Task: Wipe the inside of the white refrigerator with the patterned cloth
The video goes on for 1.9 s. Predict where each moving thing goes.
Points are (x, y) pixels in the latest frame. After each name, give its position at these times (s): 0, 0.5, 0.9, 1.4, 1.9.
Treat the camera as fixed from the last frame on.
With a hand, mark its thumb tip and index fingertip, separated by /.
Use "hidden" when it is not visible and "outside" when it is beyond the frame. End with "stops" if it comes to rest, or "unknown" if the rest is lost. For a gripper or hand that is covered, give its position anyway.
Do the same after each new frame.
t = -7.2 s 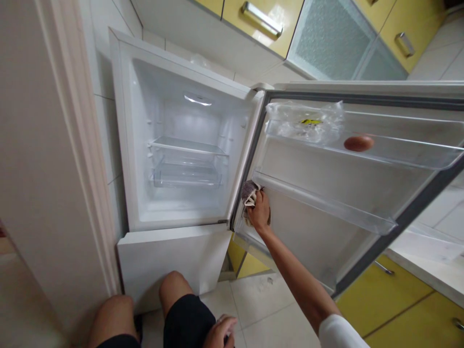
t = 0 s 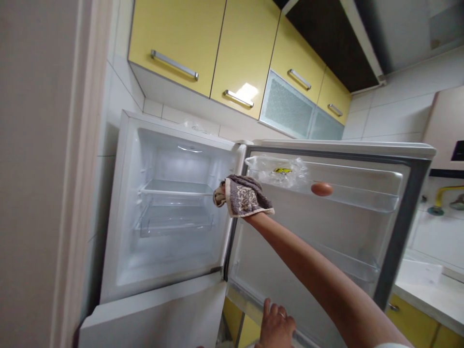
patterned brown and cream cloth: (242, 196) (235, 207) (191, 239) (194, 259) (188, 282)
left hand: outside/(292, 331) (300, 343)/(306, 332) unknown
right hand: (230, 181)/(231, 186) (225, 214)/(211, 205) (200, 228)/(194, 207) (200, 240)/(203, 236) (186, 266)/(191, 255)

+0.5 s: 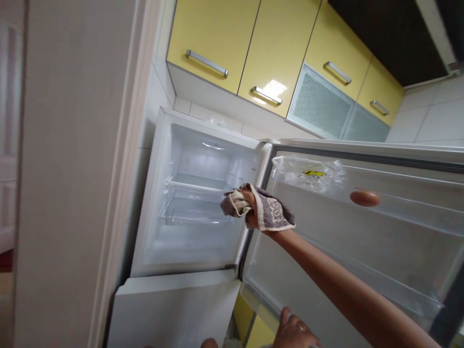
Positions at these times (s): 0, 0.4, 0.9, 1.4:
patterned brown and cream cloth: (260, 207) (217, 232) (212, 252) (204, 273)
right hand: (249, 212)/(235, 201) (226, 223)/(222, 201) (219, 235)/(221, 232) (202, 258)/(207, 248)

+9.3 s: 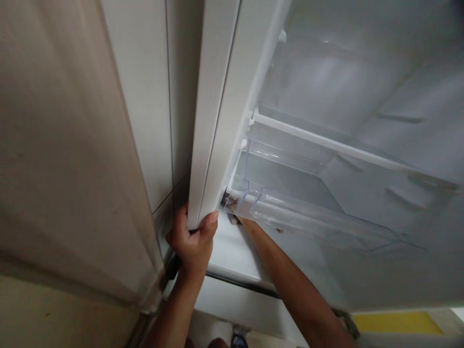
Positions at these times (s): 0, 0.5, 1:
patterned brown and cream cloth: hidden (242, 238) (250, 274)

